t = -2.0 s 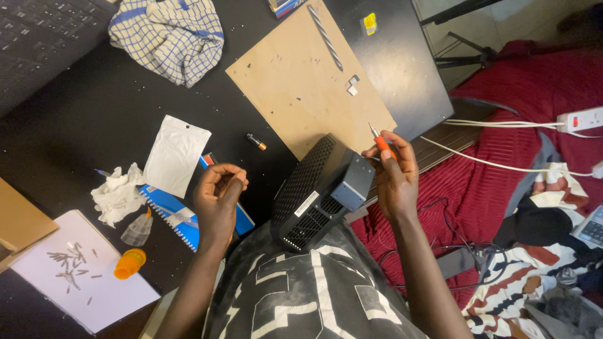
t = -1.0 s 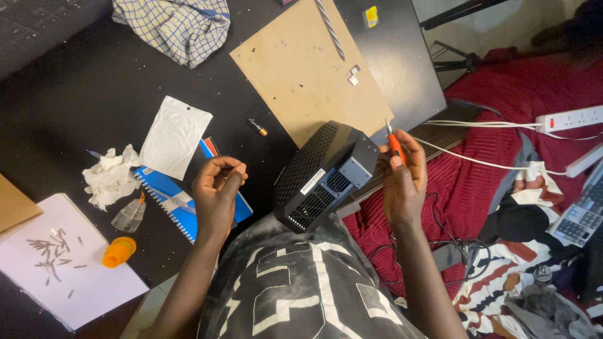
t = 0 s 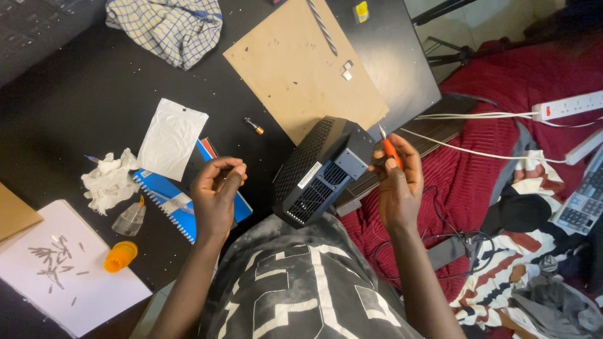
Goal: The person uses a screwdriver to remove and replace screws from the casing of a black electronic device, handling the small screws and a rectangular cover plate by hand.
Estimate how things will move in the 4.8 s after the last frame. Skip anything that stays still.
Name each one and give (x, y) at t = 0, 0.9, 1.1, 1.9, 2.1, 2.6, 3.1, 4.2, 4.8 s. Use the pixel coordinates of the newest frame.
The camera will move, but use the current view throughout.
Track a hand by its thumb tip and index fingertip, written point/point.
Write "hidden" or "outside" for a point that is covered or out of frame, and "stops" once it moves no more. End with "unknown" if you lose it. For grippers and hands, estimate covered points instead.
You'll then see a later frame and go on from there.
left hand: (242, 170)/(241, 164) (352, 125)/(352, 116) (348, 126)/(347, 117) (341, 127)/(339, 119) (343, 127)/(341, 119) (340, 129)/(339, 118) (340, 131)/(339, 122) (339, 135)/(338, 125) (334, 132)/(332, 125)
right hand: (391, 162)/(395, 138) (405, 133)/(404, 127) (400, 128)/(397, 126) (385, 127)/(385, 126) (379, 125)/(381, 124) (386, 133)/(379, 119) (390, 140)/(379, 132) (381, 147)/(375, 138) (371, 137)/(369, 136)

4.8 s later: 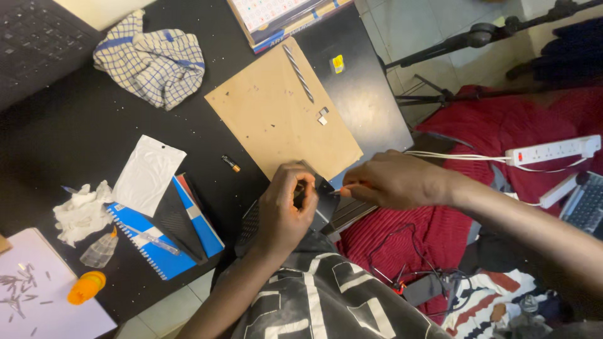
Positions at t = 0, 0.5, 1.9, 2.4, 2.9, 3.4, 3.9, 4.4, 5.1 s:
right hand: (346, 189)/(345, 185) (342, 198)/(344, 194) (355, 179)/(359, 168) (355, 186)/(357, 169) (353, 188)/(349, 181) (363, 200)/(352, 183) (346, 193)/(348, 186) (345, 199)/(341, 186) (345, 199)/(343, 185)

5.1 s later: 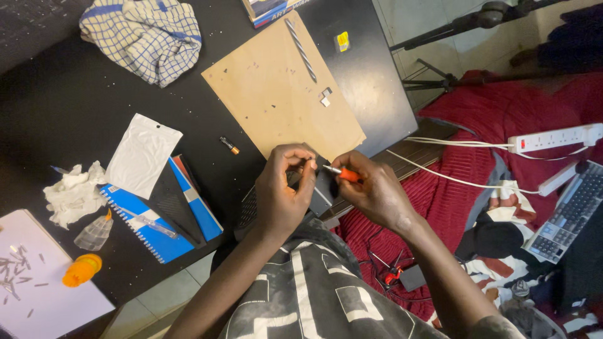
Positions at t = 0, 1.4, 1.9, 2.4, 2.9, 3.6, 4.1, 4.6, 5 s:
left hand: (311, 163)/(305, 154) (319, 197)/(315, 193) (317, 194)/(311, 191) (318, 193)/(312, 190) (322, 194)/(314, 190) (328, 196)/(322, 192) (330, 192)/(330, 187) (322, 195)/(321, 191) (321, 202)/(322, 201)
right hand: (339, 182)/(338, 168) (337, 174)/(341, 165) (337, 172)/(342, 164) (336, 172)/(341, 165) (342, 169)/(345, 163) (285, 93)/(293, 89) (291, 82)/(300, 81) (350, 112)/(350, 121) (341, 151)/(335, 155)

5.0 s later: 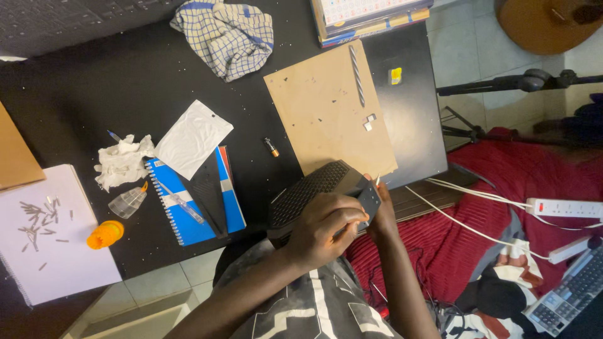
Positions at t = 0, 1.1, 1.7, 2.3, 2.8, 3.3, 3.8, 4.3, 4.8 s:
left hand: (356, 221)/(360, 219) (323, 214)/(322, 207) (310, 214)/(307, 206) (323, 211)/(320, 207) (322, 208)/(321, 203) (296, 235)/(296, 228) (300, 234)/(301, 226) (304, 235)/(303, 227) (316, 229)/(315, 222)
right hand: (371, 178)/(363, 181) (357, 176)/(357, 174) (351, 168)/(355, 168) stops

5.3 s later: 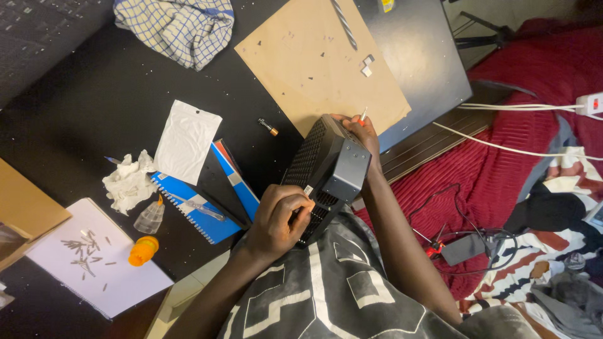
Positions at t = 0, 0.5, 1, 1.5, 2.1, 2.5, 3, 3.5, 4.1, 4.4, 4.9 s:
left hand: (309, 206)/(306, 201) (309, 207)/(309, 201) (313, 208)/(312, 203) (304, 195)/(301, 189) (283, 152)/(283, 146) (302, 73)/(302, 63) (298, 75)/(300, 68) (287, 126)/(287, 116) (315, 189)/(301, 142) (320, 156)/(313, 123) (352, 174)/(333, 113)
right hand: (346, 121)/(352, 123) (348, 125)/(353, 122) (347, 125)/(352, 123) (348, 123)/(354, 123) (345, 126)/(354, 123) (361, 131)/(367, 124) (366, 132)/(371, 126) (371, 133)/(374, 126) (391, 131)/(384, 114) (387, 133)/(398, 122) (377, 138)/(378, 140)

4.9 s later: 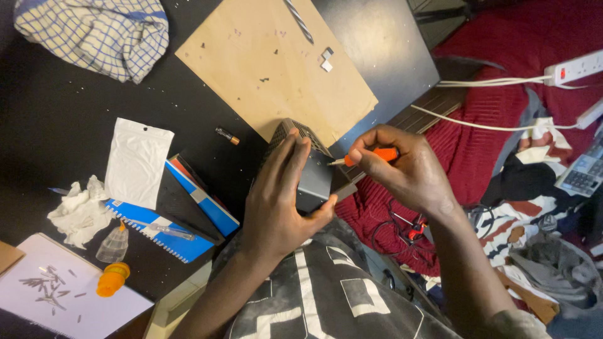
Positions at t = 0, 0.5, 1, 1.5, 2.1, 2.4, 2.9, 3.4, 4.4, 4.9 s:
left hand: (332, 198)/(303, 137) (329, 199)/(301, 140) (328, 198)/(299, 142) (330, 200)/(300, 146) (329, 200)/(299, 147) (328, 199)/(298, 147) (328, 201)/(298, 148) (327, 198)/(296, 145) stops
right hand: (354, 156)/(355, 156) (343, 163)/(350, 156) (344, 184)/(330, 165) (337, 158)/(343, 126) (334, 155)/(341, 124) (342, 139)/(355, 116) (333, 160)/(335, 122) (333, 165)/(336, 125) (330, 170)/(329, 126) (360, 162)/(343, 138)

